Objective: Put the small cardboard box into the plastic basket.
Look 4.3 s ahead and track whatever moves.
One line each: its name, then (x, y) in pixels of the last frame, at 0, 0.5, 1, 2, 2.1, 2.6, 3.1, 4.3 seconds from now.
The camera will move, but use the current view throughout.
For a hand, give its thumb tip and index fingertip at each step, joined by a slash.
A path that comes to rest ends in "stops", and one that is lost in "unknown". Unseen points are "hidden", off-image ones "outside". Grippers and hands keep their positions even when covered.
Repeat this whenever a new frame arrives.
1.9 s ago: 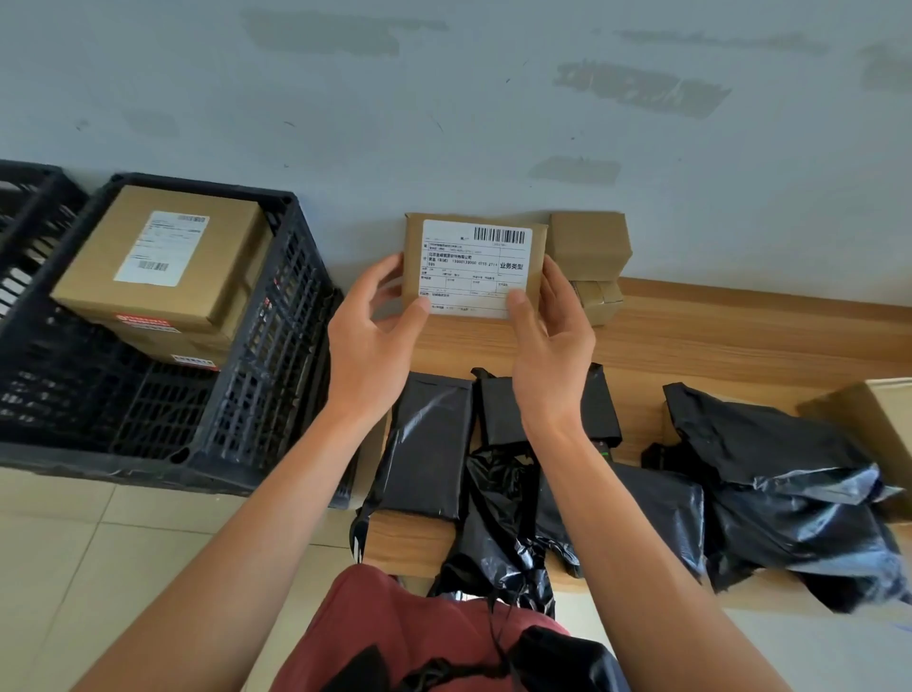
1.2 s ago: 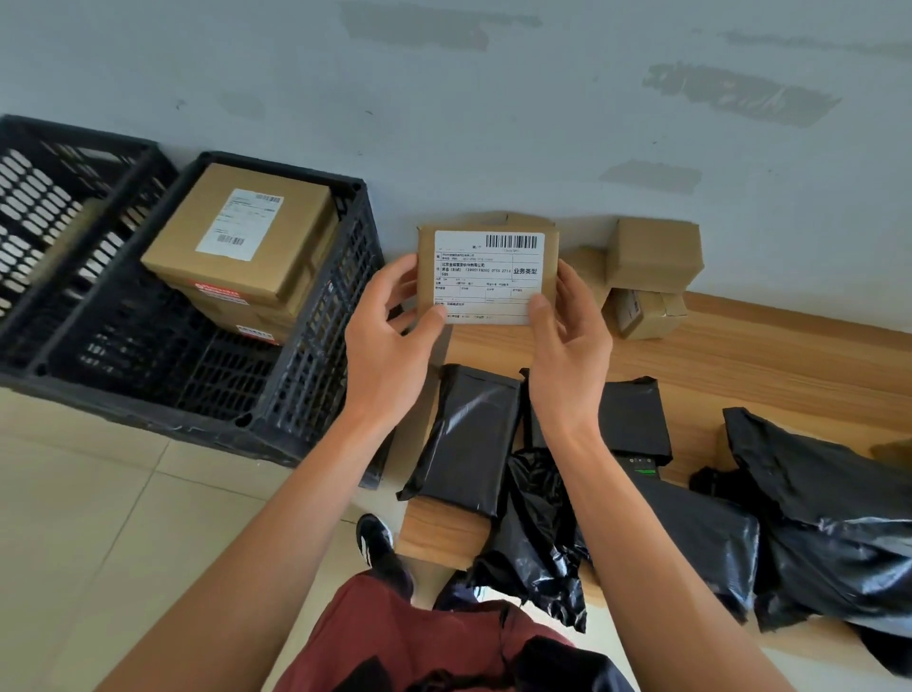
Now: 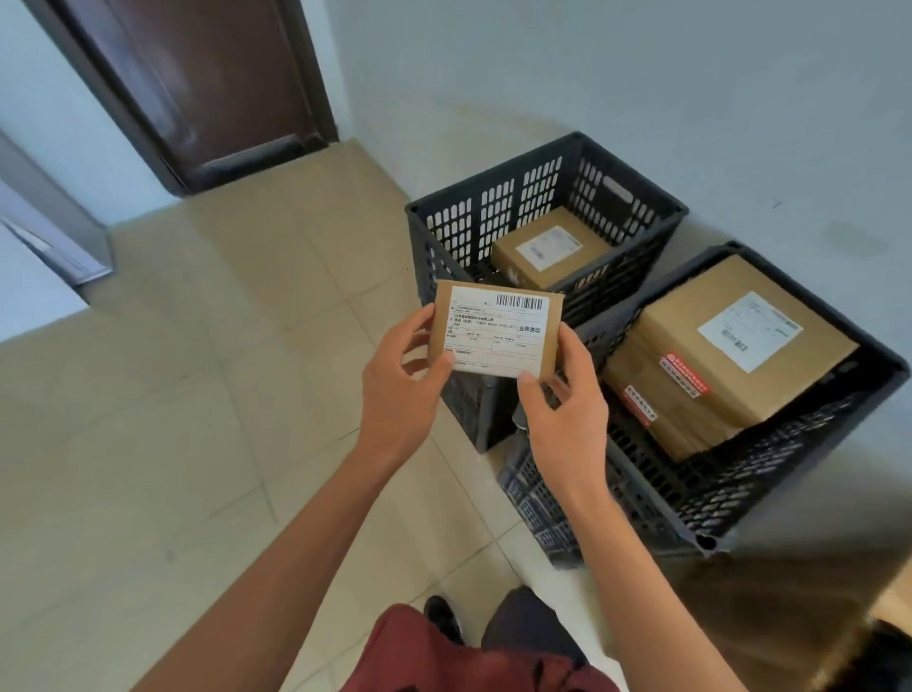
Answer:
small cardboard box with white label: (496, 330) (486, 242) (528, 198) (564, 225) (565, 230) (572, 226) stops
left hand: (445, 352)/(433, 304) (453, 234)/(448, 198) (497, 174)/(500, 145) (530, 209)/(546, 188) (533, 216)/(548, 195) (542, 225)/(559, 194) (537, 226)/(562, 198) (578, 177)/(597, 175)
right hand: (526, 373)/(558, 320) (509, 258)/(540, 222) (544, 207)/(575, 175) (559, 218)/(584, 200) (561, 224)/(580, 206) (565, 230)/(584, 212) (558, 243)/(579, 209) (600, 204)/(611, 203)

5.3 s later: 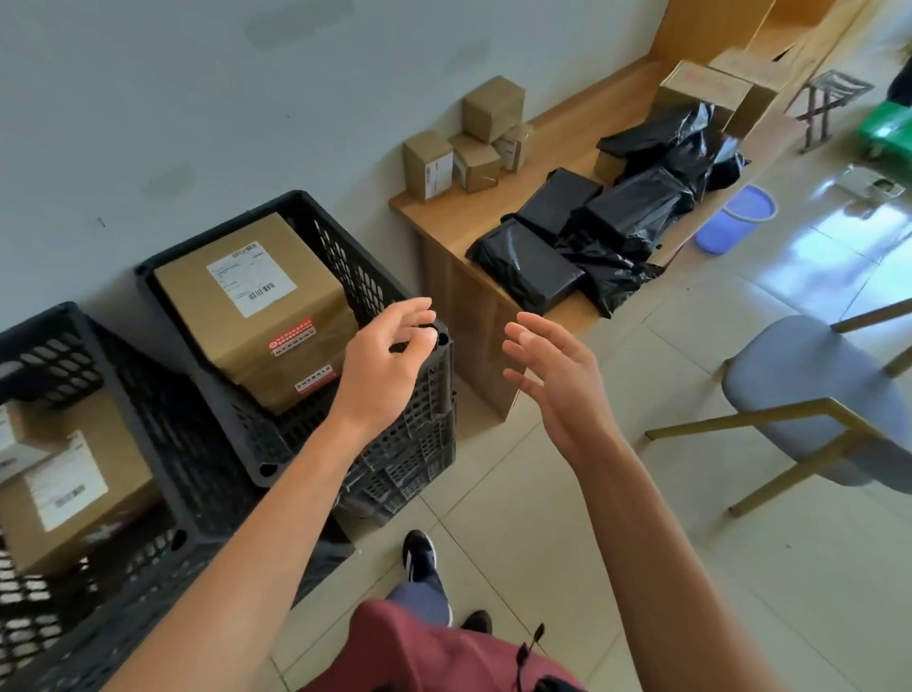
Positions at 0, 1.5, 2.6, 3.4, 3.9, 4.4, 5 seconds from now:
small cardboard box with white label: (428, 164) (428, 164) (436, 157) (444, 143) (456, 134) (451, 128) (332, 167)
left hand: (427, 330)/(432, 301) (436, 159)/(433, 154) (437, 160)/(420, 153) (433, 140)/(414, 139) (447, 131)/(428, 132) (443, 126)/(423, 123) (322, 177)/(296, 163)
right hand: (523, 334)/(519, 316) (464, 166)/(460, 144) (453, 154)/(451, 140) (468, 129)/(468, 138) (484, 124)/(488, 119) (483, 117)/(484, 100) (377, 150)/(367, 124)

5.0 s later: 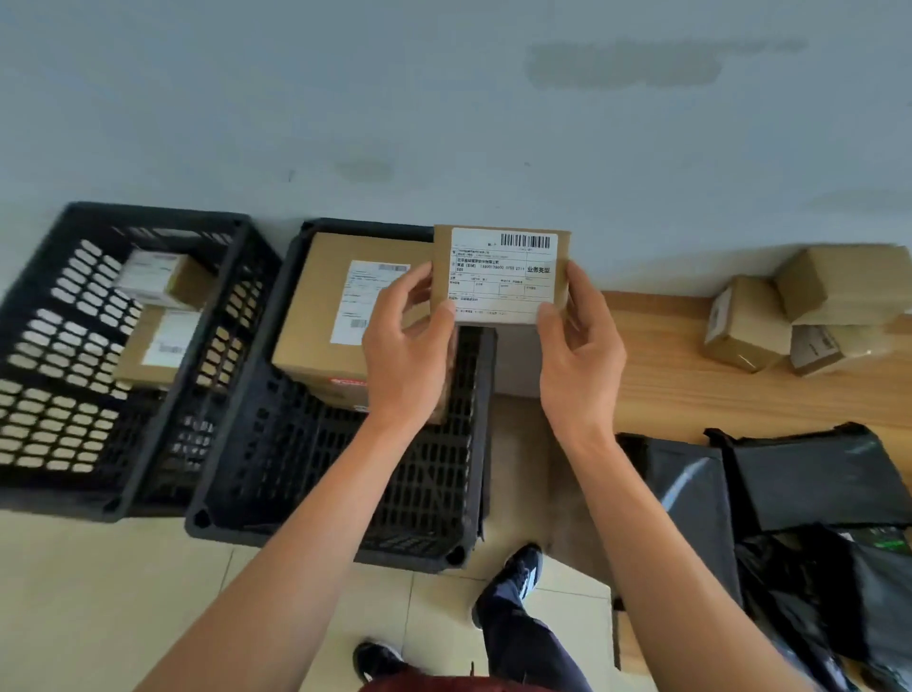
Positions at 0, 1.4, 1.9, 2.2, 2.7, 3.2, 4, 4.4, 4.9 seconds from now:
small cardboard box with white label: (500, 275) outside (35, 295) (84, 283) (168, 289) (210, 293) (212, 278) stops
left hand: (448, 304)/(435, 267) outside outside (45, 313)/(35, 273) (127, 314)/(138, 287) (165, 335)/(177, 297) (167, 321)/(177, 280) (152, 326)/(159, 283) (150, 303)/(161, 276)
right hand: (551, 309)/(573, 264) outside (70, 327)/(74, 264) (100, 315)/(117, 265) (173, 316)/(194, 288) (213, 320)/(229, 294) (209, 308)/(221, 268) (195, 338)/(188, 286) (180, 313)/(196, 285)

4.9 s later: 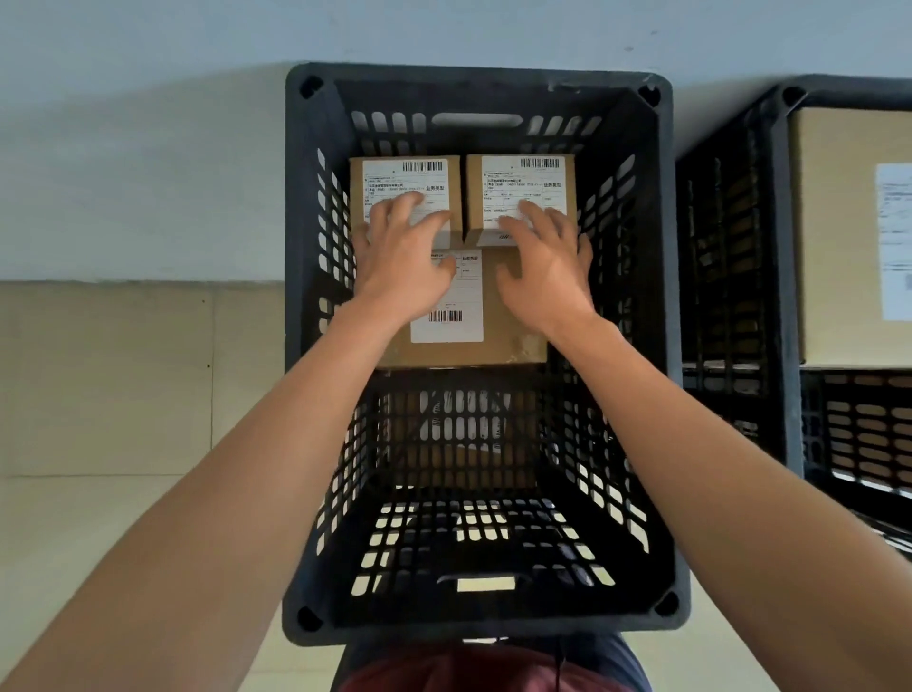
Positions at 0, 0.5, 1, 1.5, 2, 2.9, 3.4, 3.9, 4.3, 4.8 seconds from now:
left hand: (451, 256)/(444, 204) (481, 280)/(485, 239) (870, 439)/(857, 383) outside outside outside outside outside outside outside
right hand: (504, 268)/(507, 216) (588, 290)/(586, 258) outside outside outside outside outside outside outside outside

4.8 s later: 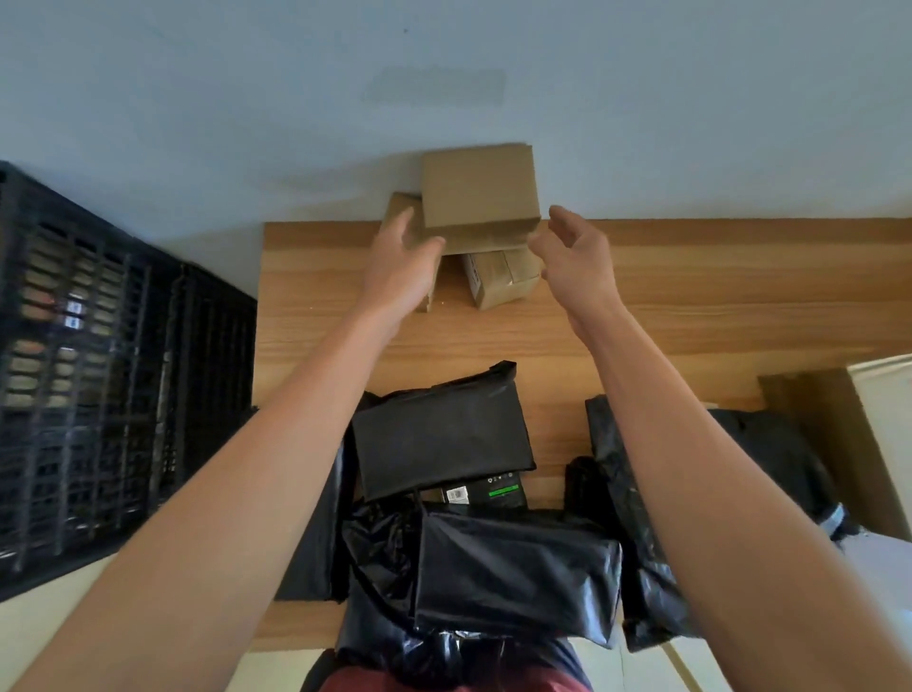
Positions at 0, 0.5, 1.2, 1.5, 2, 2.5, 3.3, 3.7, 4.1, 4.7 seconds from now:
small cardboard box with white label: (480, 197) (486, 237) (453, 313) (461, 315) (434, 306) (367, 339) (192, 459) outside outside outside
left hand: (442, 237)/(409, 204) (411, 234)/(423, 246) (396, 334)/(385, 291) (382, 349)/(382, 312) (361, 350)/(348, 302) (279, 398)/(254, 346) (74, 596)/(8, 544) outside outside outside
right hand: (533, 236)/(557, 207) (562, 224)/(540, 246) (519, 313)/(508, 322) (514, 338)/(530, 307) (491, 359)/(506, 304) (402, 400)/(449, 331) (240, 536)/(239, 446) outside outside outside

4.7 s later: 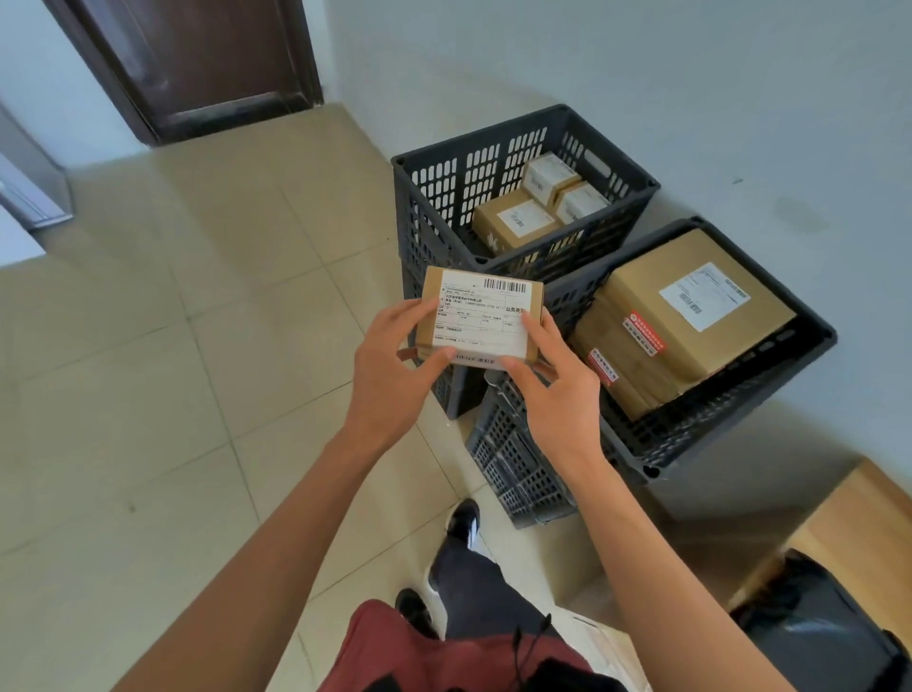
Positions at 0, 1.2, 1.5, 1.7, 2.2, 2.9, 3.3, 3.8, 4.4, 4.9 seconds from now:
small cardboard box with white label: (480, 317) (519, 170) (508, 184) (511, 195) (522, 203) (525, 189) stops
left hand: (448, 350)/(434, 297) (487, 156)/(498, 134) (483, 173)/(494, 159) (488, 182)/(499, 173) (500, 184)/(509, 179) (500, 187)/(513, 173) (492, 197)/(514, 177) (504, 184)/(513, 178) (516, 162)/(528, 164) (569, 189)/(587, 195)
right hand: (512, 364)/(528, 311) (523, 178)/(546, 159) (511, 188)/(526, 170) (516, 198)/(530, 184) (523, 214)/(541, 199) (514, 214)/(531, 191) (508, 217)/(527, 191) (509, 205)/(526, 189) (543, 184)/(565, 185) (587, 226)/(607, 227)

